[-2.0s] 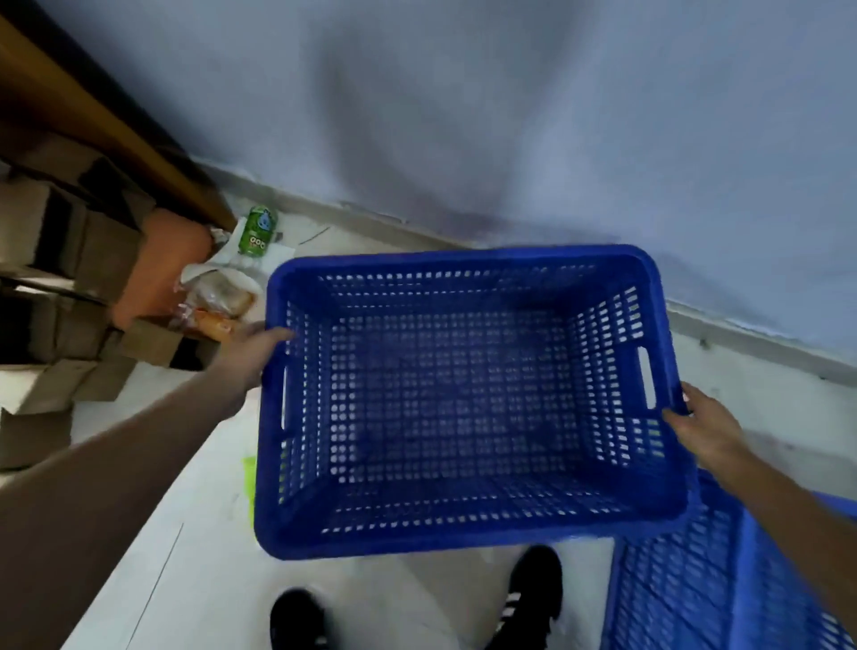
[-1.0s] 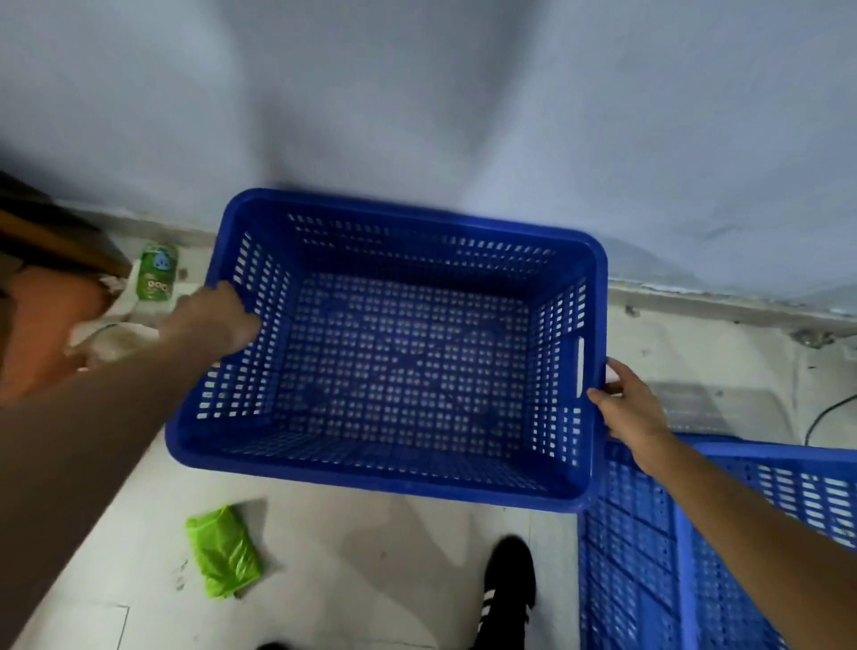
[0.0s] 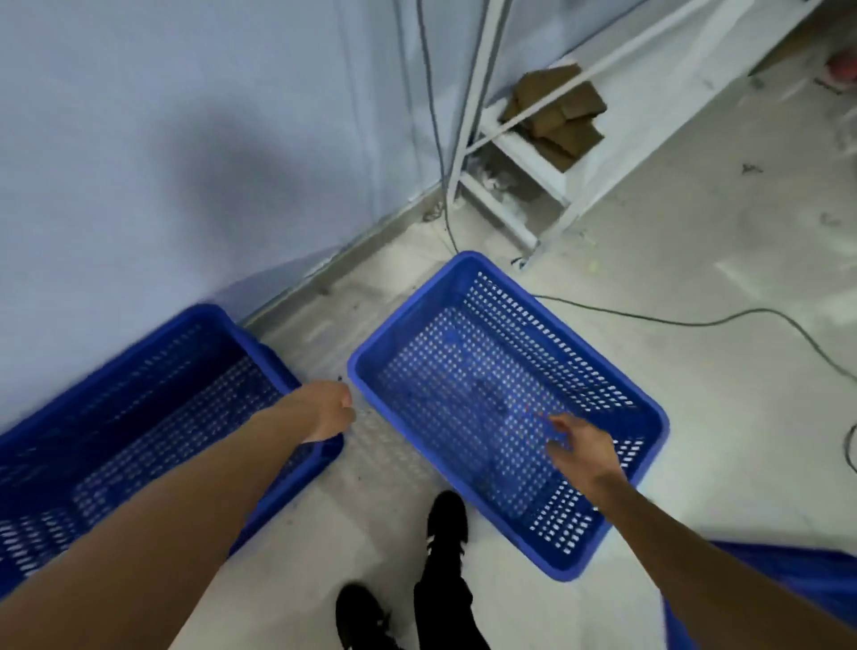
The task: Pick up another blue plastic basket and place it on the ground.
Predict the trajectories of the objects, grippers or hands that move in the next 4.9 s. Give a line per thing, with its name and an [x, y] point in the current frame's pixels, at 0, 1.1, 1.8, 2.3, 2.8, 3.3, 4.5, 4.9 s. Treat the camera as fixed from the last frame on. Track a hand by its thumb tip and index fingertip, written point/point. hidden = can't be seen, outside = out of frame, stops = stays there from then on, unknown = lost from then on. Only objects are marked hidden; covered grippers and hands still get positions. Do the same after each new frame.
blue plastic basket: [498, 409] [471, 406] [555, 407] [470, 292] [196, 404] [127, 449] [144, 446] [133, 460]
left hand: [349, 409]/[344, 416] [442, 313]/[411, 306] [484, 285]/[461, 289] [204, 209]/[169, 220] outside outside outside outside
right hand: [552, 446]/[549, 424] [617, 480]/[626, 484] [809, 474]/[812, 470] [794, 289]/[790, 261] [298, 285]/[309, 247] [130, 314]/[150, 288] [120, 296]/[155, 264] [223, 429]/[245, 355]

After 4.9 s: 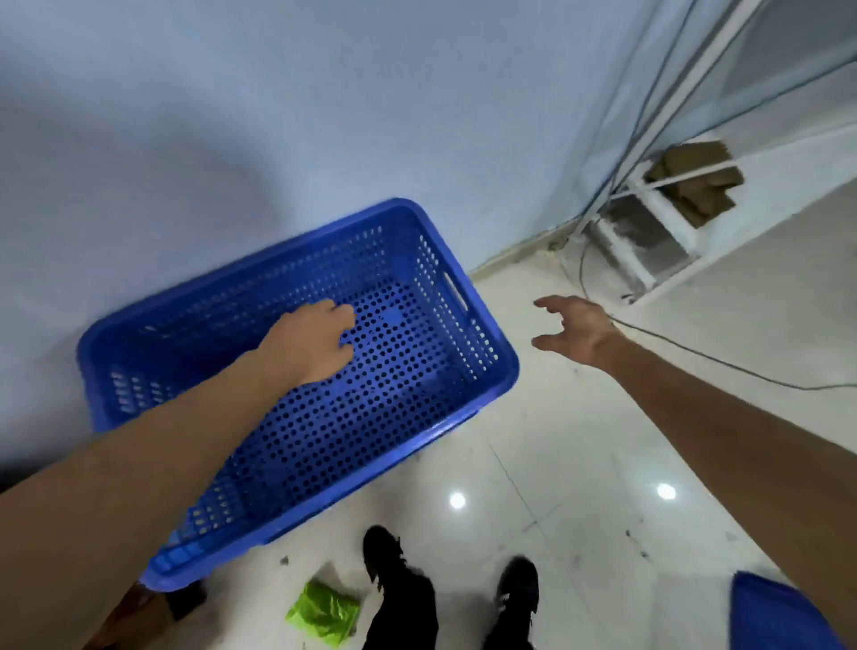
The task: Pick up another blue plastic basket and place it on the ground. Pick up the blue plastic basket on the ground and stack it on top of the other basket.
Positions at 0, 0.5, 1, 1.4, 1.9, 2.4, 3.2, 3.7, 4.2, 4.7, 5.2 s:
blue plastic basket: [777, 617] [777, 617] [777, 617] [777, 617] [777, 617] [777, 617] outside outside [834, 591] [679, 510] [428, 427]
left hand: [347, 342]/[346, 323] [799, 521]/[790, 524] outside outside outside outside outside outside outside unknown
right hand: [534, 348]/[537, 309] outside outside outside outside outside outside outside outside outside outside

